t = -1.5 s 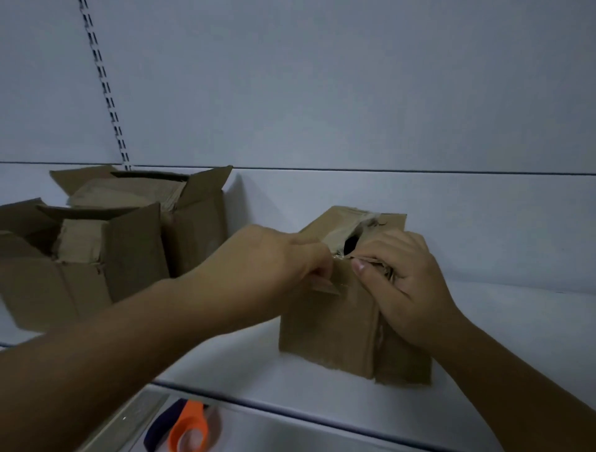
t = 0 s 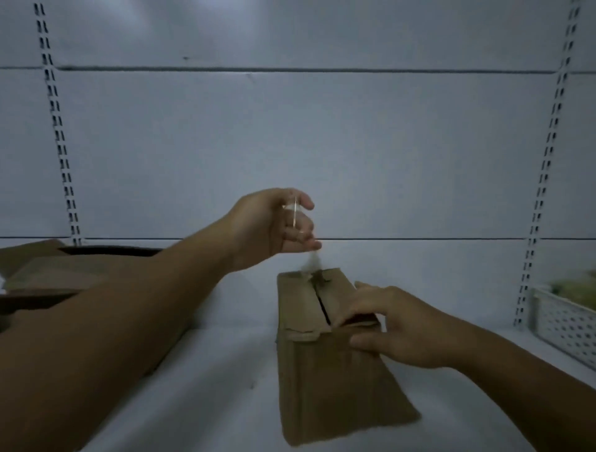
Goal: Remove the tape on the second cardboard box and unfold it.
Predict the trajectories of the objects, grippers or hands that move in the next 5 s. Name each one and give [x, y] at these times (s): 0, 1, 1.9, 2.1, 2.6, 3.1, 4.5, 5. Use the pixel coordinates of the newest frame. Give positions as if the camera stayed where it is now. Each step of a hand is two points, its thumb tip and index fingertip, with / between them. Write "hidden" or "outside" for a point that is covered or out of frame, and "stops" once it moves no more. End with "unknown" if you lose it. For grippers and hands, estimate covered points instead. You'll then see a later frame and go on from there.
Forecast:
brown cardboard box with white label and small red-edged sticker: [337, 359] [354, 360] [341, 350] [345, 355] [347, 358] [347, 357] [376, 304] [376, 304]
clear tape strip with cardboard residue: [307, 242] [276, 298] [263, 318] [275, 331] [279, 321] [265, 337] [525, 227] outside
left hand: [298, 202]/[312, 208] [274, 284]/[261, 318] [268, 309]/[250, 324] [276, 318]/[268, 290] [280, 298]/[270, 326] [264, 329]/[254, 325] [485, 227]/[491, 216] outside
right hand: [343, 339]/[327, 329] [293, 311]/[289, 283] [295, 298]/[282, 277] [279, 291]/[276, 285] [278, 303]/[272, 299] [285, 298]/[276, 297] [583, 226]/[583, 224] outside

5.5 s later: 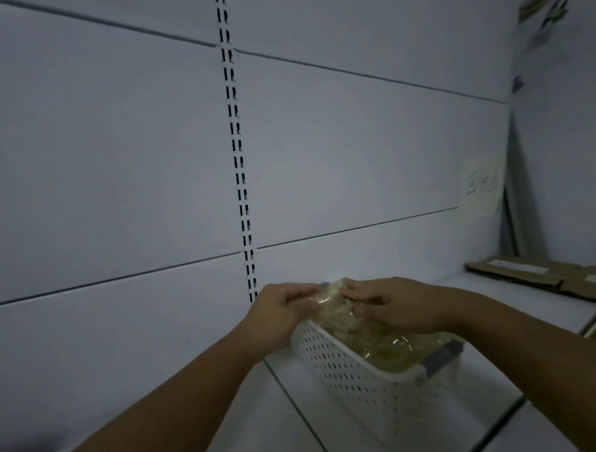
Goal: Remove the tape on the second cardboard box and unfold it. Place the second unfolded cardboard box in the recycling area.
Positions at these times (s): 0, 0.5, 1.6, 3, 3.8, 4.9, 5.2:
clear tape strip with cardboard residue: [328, 296] [337, 306] hidden hidden hidden hidden hidden
left hand: [319, 300]/[326, 288] [330, 313]/[328, 302] [204, 250]/[208, 237] unknown
right hand: [348, 306]/[331, 285] [356, 313]/[340, 291] [226, 305]/[215, 300] unknown

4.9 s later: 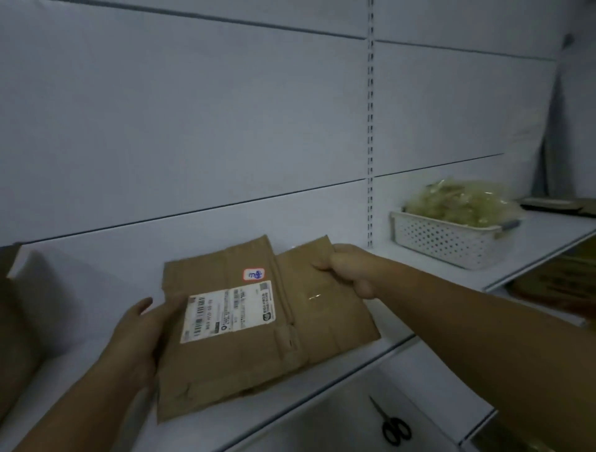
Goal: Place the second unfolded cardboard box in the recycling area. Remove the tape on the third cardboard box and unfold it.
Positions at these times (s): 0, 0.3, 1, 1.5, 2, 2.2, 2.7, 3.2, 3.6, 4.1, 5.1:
brown cardboard box with white label and small red-edged sticker: [265, 322] [370, 260] outside outside outside outside outside [587, 202] [577, 209] [583, 221] hidden
left hand: [187, 294]/[179, 296] [286, 222]/[299, 241] outside outside outside outside [528, 166]/[524, 166] [513, 197]/[491, 202] [534, 213]/[510, 208] [540, 152]/[515, 145] outside
right hand: [311, 262]/[309, 260] [424, 206]/[415, 205] outside outside outside outside outside [571, 192]/[550, 189] [562, 212]/[533, 209] [544, 173]/[520, 163] [493, 403]/[428, 386]

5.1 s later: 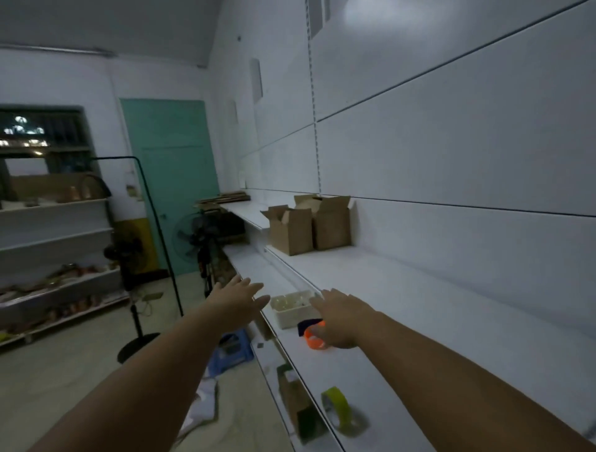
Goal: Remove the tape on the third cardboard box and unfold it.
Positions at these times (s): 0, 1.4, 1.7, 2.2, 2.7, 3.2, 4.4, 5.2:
small cardboard box with white label and pen scribbles: [290, 230] [290, 230] [284, 235] [320, 201] [345, 245] [356, 259] [343, 247] [343, 246]
left hand: [269, 294]/[264, 281] [266, 244]/[265, 237] [264, 247]/[268, 241] [286, 225]/[304, 211] [337, 203]/[336, 210] [348, 221]/[350, 223] [332, 220]/[342, 208] [335, 231]/[345, 216]
right hand: [306, 326]/[308, 299] [283, 237]/[296, 232] [274, 235]/[293, 221] [298, 190]/[315, 196] [334, 218]/[340, 241] [341, 237]/[346, 223] [341, 231]/[347, 227] [343, 215]/[342, 219]

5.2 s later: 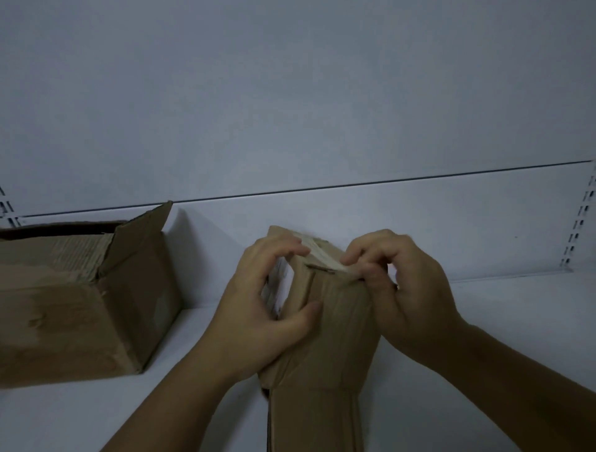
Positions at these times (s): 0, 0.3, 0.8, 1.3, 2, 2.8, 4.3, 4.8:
small cardboard box with white label and pen scribbles: [319, 326] [300, 339] [255, 369] [249, 359] [253, 366] [285, 327] hidden hidden
clear tape strip: [333, 261] [317, 267] [224, 284] [219, 279] [376, 217] [398, 296] outside outside
left hand: [316, 302]/[312, 250] [288, 340]/[295, 277] [232, 372]/[230, 321] [230, 395]/[230, 338] [299, 336]/[289, 270] [316, 253]/[327, 240] outside outside
right hand: [357, 250]/[352, 261] [330, 251]/[333, 265] [237, 274]/[238, 288] [259, 247]/[252, 263] [375, 183]/[377, 186] [407, 296]/[436, 316] outside outside

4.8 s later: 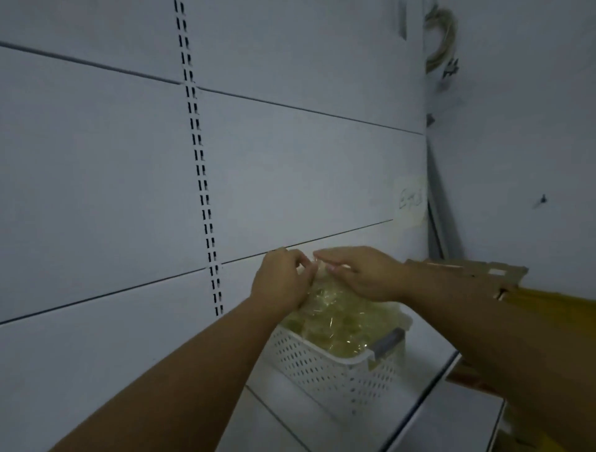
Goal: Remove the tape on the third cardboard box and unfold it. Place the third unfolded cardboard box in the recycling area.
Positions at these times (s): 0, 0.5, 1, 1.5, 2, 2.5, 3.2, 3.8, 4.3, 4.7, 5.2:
clear tape strip: [317, 273] [316, 299] [319, 290] hidden hidden hidden hidden hidden hidden hidden hidden
left hand: [314, 262]/[311, 267] [325, 297]/[315, 273] [331, 303]/[317, 275] [317, 282]/[288, 254] [114, 302]/[120, 293] unknown
right hand: [325, 262]/[312, 253] [323, 290]/[332, 308] [369, 246]/[360, 232] [299, 250]/[295, 242] [106, 292]/[113, 306] outside unknown

